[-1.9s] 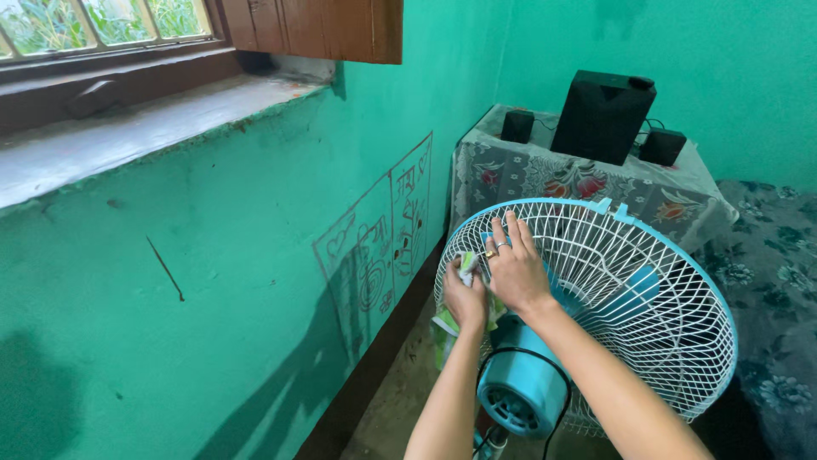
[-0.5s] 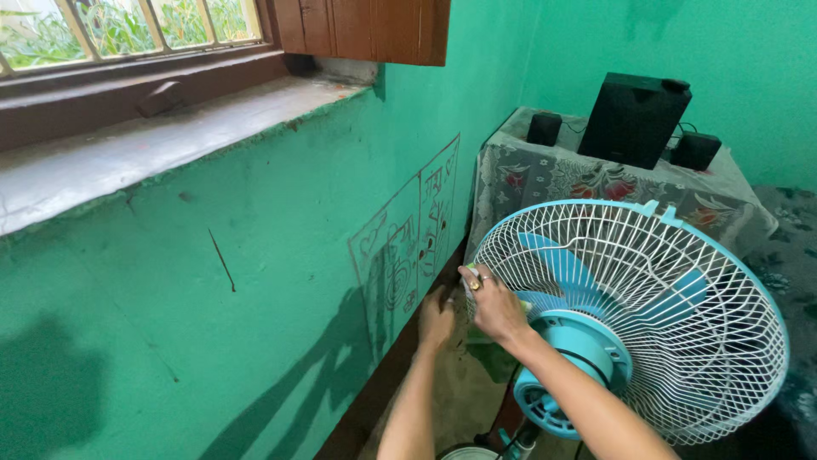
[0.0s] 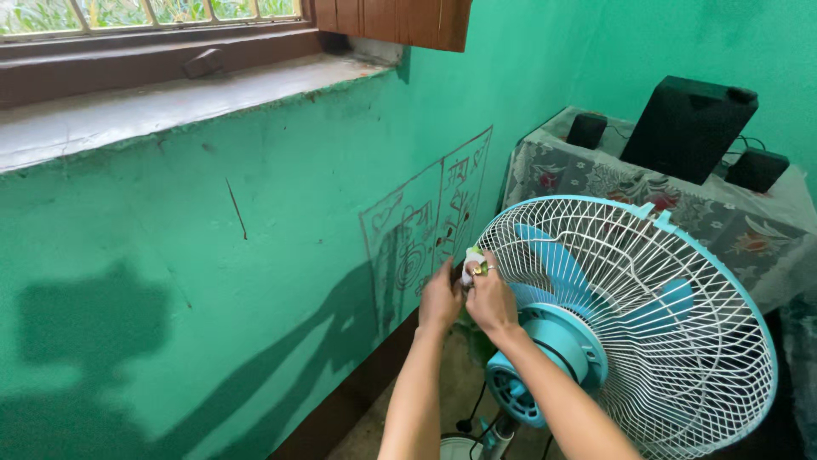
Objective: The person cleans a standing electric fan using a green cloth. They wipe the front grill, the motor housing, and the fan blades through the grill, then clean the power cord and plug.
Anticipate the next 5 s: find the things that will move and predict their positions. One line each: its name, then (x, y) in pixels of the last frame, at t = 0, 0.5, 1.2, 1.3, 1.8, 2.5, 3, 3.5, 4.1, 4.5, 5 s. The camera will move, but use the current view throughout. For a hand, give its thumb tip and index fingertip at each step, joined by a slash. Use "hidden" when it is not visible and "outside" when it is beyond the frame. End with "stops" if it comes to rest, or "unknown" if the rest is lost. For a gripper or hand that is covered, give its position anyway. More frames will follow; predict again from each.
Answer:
green and white striped cloth: (474, 275) (465, 320) (451, 310) (457, 308) (449, 302) (485, 290) (509, 294) (506, 295) (505, 295) (506, 301) (513, 301)
blue and white standing fan: (577, 335) (570, 332) (563, 326) (566, 326) (570, 327) (584, 336) (574, 325) stops
left hand: (458, 285)/(453, 259) (459, 285)/(463, 259) (468, 266)/(470, 265) (469, 267)/(470, 267) (470, 260)/(474, 265) (483, 227)/(507, 239) (479, 211)/(513, 241) (485, 210)/(515, 242) (487, 213)/(515, 249) (484, 216)/(514, 250) (480, 216)/(510, 244)
right hand: (475, 286)/(470, 269) (466, 286)/(464, 273) (465, 277)/(475, 257) (466, 277)/(478, 262) (468, 274)/(473, 261) (476, 233)/(475, 216) (480, 262)/(493, 241) (477, 267)/(493, 253) (477, 268)/(488, 250) (479, 279)/(488, 255) (482, 291)/(493, 277)

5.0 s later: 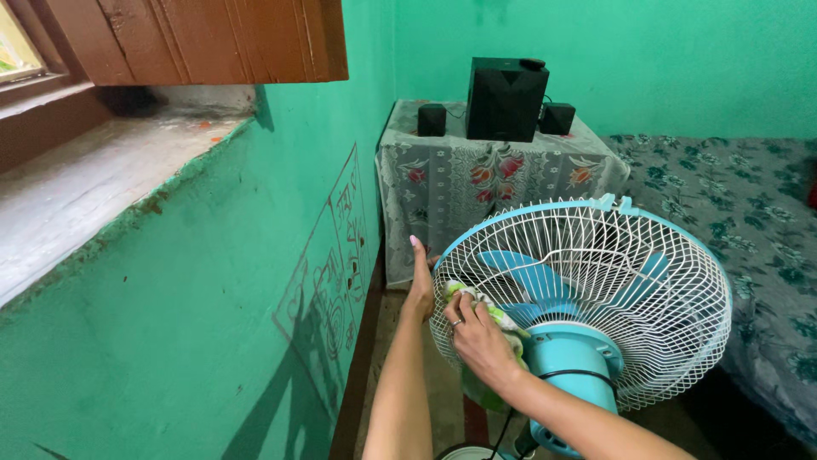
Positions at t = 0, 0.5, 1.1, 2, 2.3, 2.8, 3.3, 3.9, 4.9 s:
green and white striped cloth: (503, 326) (510, 330) (502, 394) (423, 326) (438, 339) (460, 335) (481, 347) (464, 381) (473, 341)
left hand: (410, 242)/(446, 255) (419, 245)/(447, 254) (467, 323)/(460, 332) (411, 285)/(390, 278) (436, 290)/(420, 294) (444, 301)/(433, 310) (467, 320)/(453, 323) (444, 329)/(433, 326) (469, 299)/(434, 246)
right hand: (466, 330)/(469, 309) (483, 349)/(489, 336) (505, 361)/(497, 355) (475, 371)/(466, 358) (481, 380)/(476, 371) (490, 397)/(478, 382) (500, 403)/(488, 396) (503, 380)/(486, 367) (431, 337)/(424, 315)

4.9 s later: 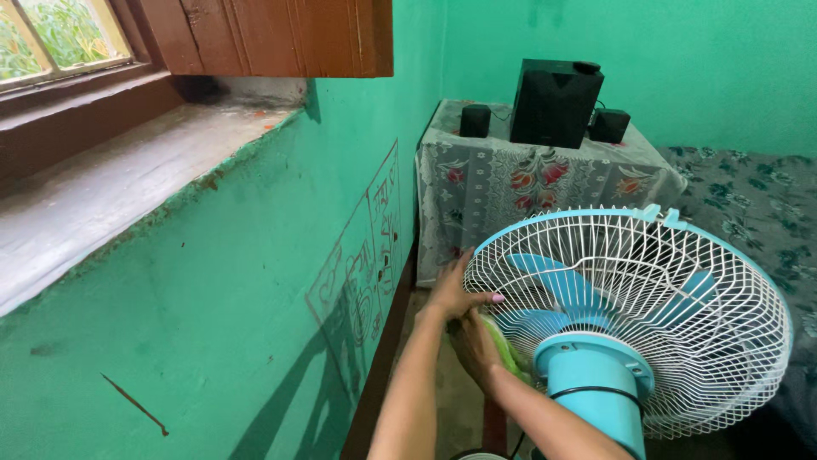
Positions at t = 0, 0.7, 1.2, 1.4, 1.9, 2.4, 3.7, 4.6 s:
green and white striped cloth: (498, 345) (511, 353) (518, 361) (517, 359) (538, 368) (503, 344) (522, 363) (512, 352)
left hand: (497, 302)/(467, 245) (496, 302)/(463, 250) (494, 302)/(463, 252) (492, 303)/(464, 253) (494, 303)/(462, 253) (493, 299)/(462, 255) (464, 278)/(453, 269) (419, 309)/(452, 318)
right hand: (455, 335)/(451, 313) (474, 339)/(477, 321) (488, 347)/(484, 325) (487, 354)/(485, 338) (510, 370)/(513, 361) (466, 363)/(468, 353) (514, 372)/(520, 371) (486, 372)/(484, 361)

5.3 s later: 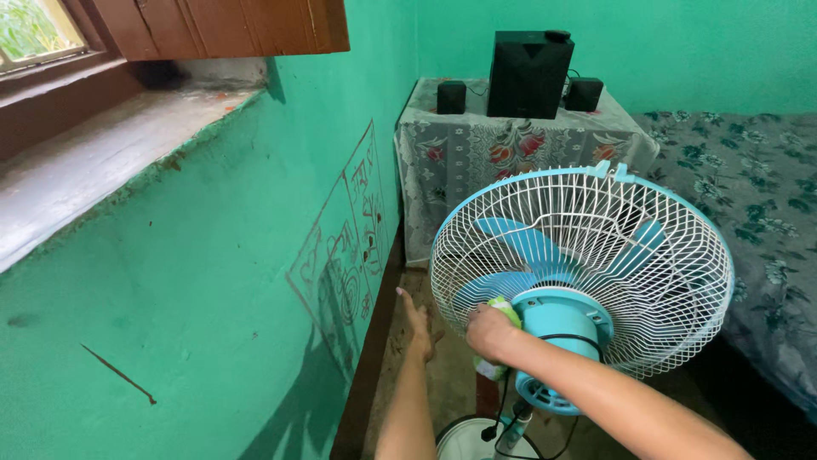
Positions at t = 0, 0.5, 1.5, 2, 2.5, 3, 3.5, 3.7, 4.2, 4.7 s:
green and white striped cloth: (500, 325) (482, 329) (496, 342) (571, 324) (614, 321) (603, 344) (581, 347) (580, 350) (577, 353) (578, 363)
left hand: (398, 293)/(412, 300) (406, 282)/(429, 283) (435, 255)/(409, 264) (526, 260)/(522, 230) (565, 279)/(556, 248) (564, 315)/(537, 293) (562, 325)/(525, 283) (565, 325)/(524, 290) (545, 309)/(520, 296) (540, 311)/(519, 294)
right hand: (483, 344)/(486, 342) (456, 346)/(451, 334) (492, 347)/(489, 344) (606, 309)/(592, 300) (628, 280)/(629, 220) (623, 299)/(611, 263) (574, 320)/(549, 293) (583, 328)/(562, 294) (599, 343)/(586, 304) (606, 354)/(604, 314)

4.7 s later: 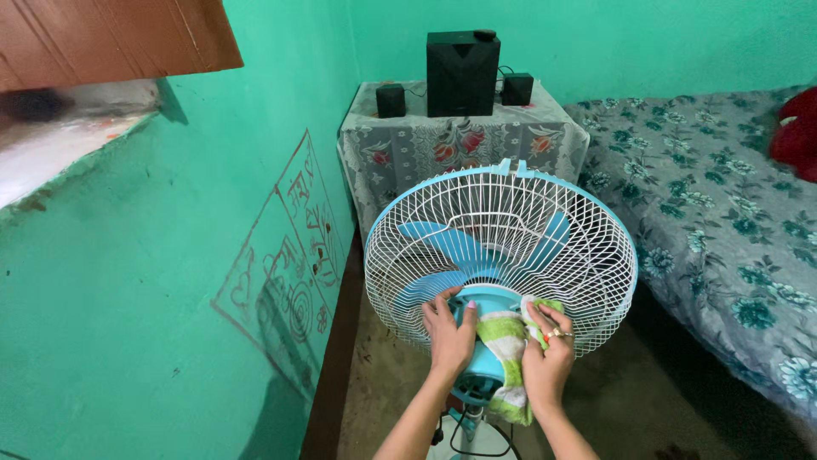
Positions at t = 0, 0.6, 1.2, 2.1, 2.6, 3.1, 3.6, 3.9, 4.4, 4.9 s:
green and white striped cloth: (511, 353) (519, 403) (486, 347) (508, 329) (521, 348) (517, 345) (514, 351) (531, 353) (522, 348) (517, 365)
left hand: (473, 306)/(454, 291) (458, 300)/(458, 290) (416, 319)/(446, 321) (405, 328)/(436, 319) (454, 301)/(434, 304) (450, 296)/(432, 304) (453, 300)/(431, 304) (457, 306)/(433, 305) (461, 308)/(437, 307) (469, 303)/(434, 305)
right hand: (536, 340)/(529, 302) (532, 360)/(531, 349) (473, 319)/(464, 285) (443, 347)/(439, 338) (528, 318)/(501, 286) (487, 327)/(480, 302) (514, 326)/(512, 304) (499, 320)/(488, 295) (485, 317)/(474, 297) (514, 333)/(506, 309)

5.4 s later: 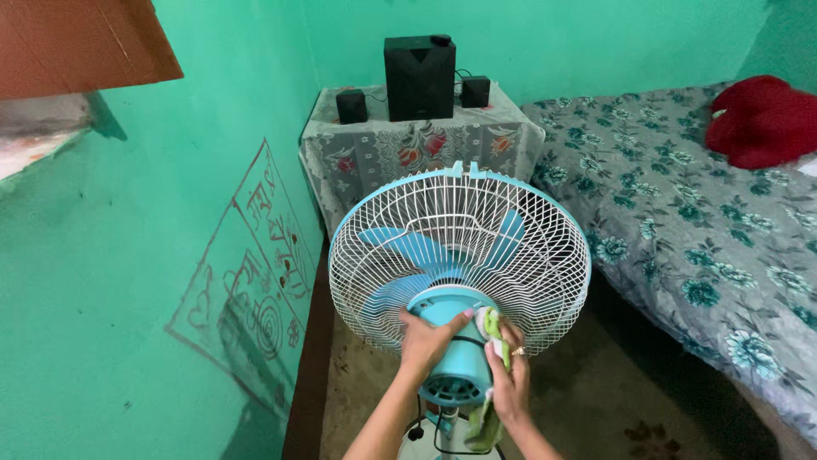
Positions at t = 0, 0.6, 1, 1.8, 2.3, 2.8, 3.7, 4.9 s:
green and white striped cloth: (490, 371) (486, 388) (490, 404) (401, 342) (398, 342) (402, 336) (406, 362) (431, 334)
blue and white standing fan: (453, 291) (459, 291) (458, 293) (457, 303) (455, 294) (453, 294) (463, 298) (476, 295)
left hand: (469, 315)/(402, 310) (471, 316)/(404, 306) (463, 318)/(405, 308) (388, 278)/(365, 249) (411, 338)/(415, 313) (406, 343)/(412, 319) (403, 338)/(396, 320) (433, 313)/(418, 302)
right hand: (492, 348)/(497, 325) (503, 347)/(498, 334) (497, 358)/(488, 355) (433, 265)/(414, 259) (445, 319)/(431, 310) (446, 318)/(432, 311) (452, 311)/(432, 309) (456, 316)/(440, 315)

